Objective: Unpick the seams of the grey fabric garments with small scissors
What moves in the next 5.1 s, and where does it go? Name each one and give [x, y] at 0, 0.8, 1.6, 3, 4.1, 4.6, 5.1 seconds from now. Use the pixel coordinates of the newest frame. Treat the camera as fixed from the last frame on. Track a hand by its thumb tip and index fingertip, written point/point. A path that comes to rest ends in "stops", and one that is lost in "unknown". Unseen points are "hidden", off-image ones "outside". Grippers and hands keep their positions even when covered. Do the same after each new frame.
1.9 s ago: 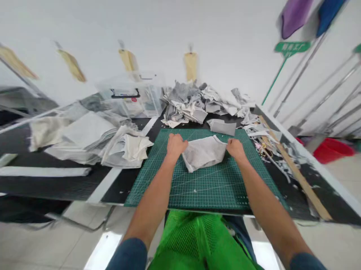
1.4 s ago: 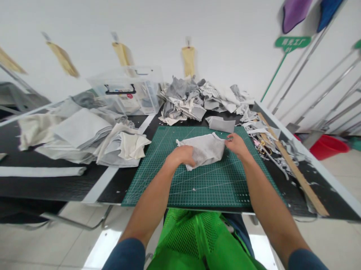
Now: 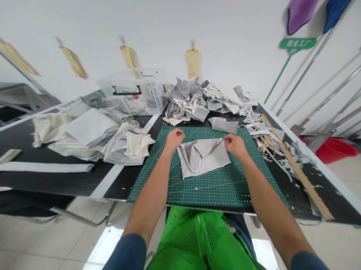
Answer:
light grey fabric piece with white seam: [204, 156] [202, 158] [204, 162] [205, 166] [204, 169] [195, 163] [195, 162]
left hand: [184, 137]/[185, 136] [197, 136]/[196, 142] [201, 143]/[198, 149] [210, 143]/[210, 141] [215, 158]/[213, 156] [209, 150]/[206, 154] [205, 149]/[203, 149]
right hand: [223, 142]/[222, 141] [209, 149]/[210, 141] [206, 156]/[201, 150] unknown

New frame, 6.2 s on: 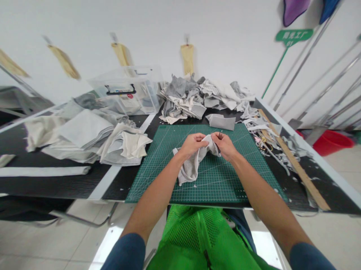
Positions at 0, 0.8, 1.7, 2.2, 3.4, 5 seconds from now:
light grey fabric piece with white seam: [196, 157] [208, 146] [210, 146] [204, 143] [203, 140] [153, 129]
left hand: [207, 145]/[208, 142] [201, 146]/[201, 147] [206, 150]/[203, 140] [196, 134]/[197, 131] [203, 141]/[200, 131] [201, 140]/[204, 135]
right hand: [211, 134]/[212, 139] [231, 132]/[231, 130] [211, 136]/[214, 141] [213, 134]/[214, 139] [203, 133]/[205, 137] [227, 126]/[231, 123]

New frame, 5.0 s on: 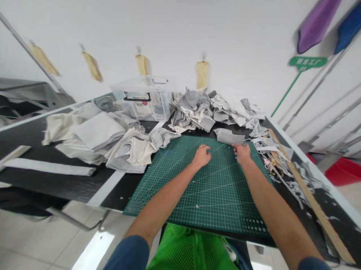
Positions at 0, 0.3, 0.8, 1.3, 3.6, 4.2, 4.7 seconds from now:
large grey hemmed fabric panel: [230, 137] [222, 136] [206, 155] [209, 154] [215, 150] [224, 149] [229, 156]
small grey fabric piece: hidden hidden [219, 149] [232, 143] hidden hidden hidden
left hand: [208, 155]/[211, 150] [211, 148]/[212, 151] [203, 159]/[204, 154] [203, 154]/[205, 152] [190, 144]/[187, 142] [207, 153]/[207, 151] [212, 161]/[209, 165]
right hand: [236, 143]/[241, 141] [226, 147]/[229, 147] [218, 155]/[221, 153] [235, 151]/[239, 150] [242, 154]/[242, 152] [213, 162]/[218, 150] [214, 159]/[214, 162]

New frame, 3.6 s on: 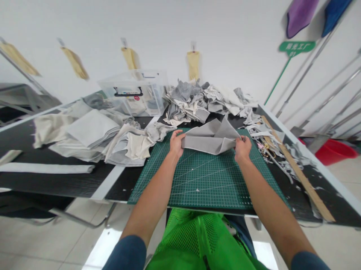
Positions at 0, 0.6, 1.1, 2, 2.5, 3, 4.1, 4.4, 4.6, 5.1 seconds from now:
large grey hemmed fabric panel: [210, 138] [218, 136] [223, 141] [224, 164] stops
left hand: [186, 134]/[183, 132] [202, 141]/[203, 139] [208, 147]/[205, 151] [207, 144]/[206, 145] stops
right hand: [236, 140]/[236, 138] [209, 148]/[213, 137] [209, 144]/[210, 148] [212, 146]/[210, 137] [211, 146]/[210, 137] [210, 148]/[207, 141] [210, 147]/[207, 143] [212, 144]/[212, 139] [210, 146]/[209, 141] [209, 147]/[207, 143]

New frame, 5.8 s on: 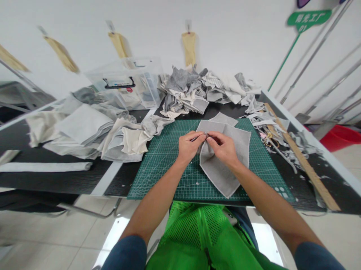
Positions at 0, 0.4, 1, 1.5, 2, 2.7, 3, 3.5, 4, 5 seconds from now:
large grey hemmed fabric panel: [225, 157] [225, 157] [225, 157] [225, 156] [226, 156] [223, 157] [223, 155] [215, 146] [216, 143] [212, 143]
small dark scissors: [212, 137] [213, 138] [217, 135] [215, 140] [214, 145] [223, 136] [218, 139] [215, 143] [213, 142] [223, 133]
left hand: [206, 137]/[206, 136] [206, 137]/[206, 136] [205, 136]/[205, 136] [203, 135]/[198, 131] [208, 139]/[209, 138] [193, 130]/[194, 134] [193, 130]/[191, 124] [203, 136]/[194, 120] [205, 140]/[194, 122] [203, 139]/[200, 143]
right hand: [207, 139]/[206, 135] [207, 139]/[205, 136] [211, 136]/[210, 132] [209, 140]/[207, 139] [212, 144]/[206, 139] [215, 134]/[211, 134] [207, 142]/[208, 143] [205, 145]/[206, 145] [203, 146]/[205, 144] [210, 138]/[212, 136]

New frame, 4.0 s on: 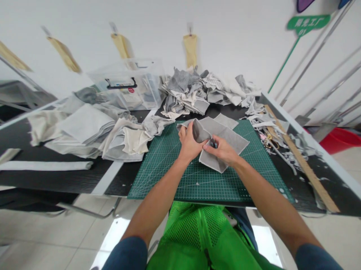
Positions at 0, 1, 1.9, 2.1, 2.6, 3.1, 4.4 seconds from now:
small dark scissors: [214, 143] [223, 134] [216, 137] [216, 138] [214, 139] [214, 139] [218, 135]
left hand: [206, 140]/[195, 122] [204, 140]/[201, 144] [204, 136]/[204, 134] [203, 136]/[204, 134] [205, 138]/[205, 135] [205, 137]/[206, 135] [203, 134]/[204, 135]
right hand: [204, 146]/[206, 145] [210, 138]/[212, 136] [212, 139]/[209, 130] [210, 140]/[208, 133] [208, 141]/[206, 135] [209, 140]/[206, 135] [215, 134]/[211, 132]

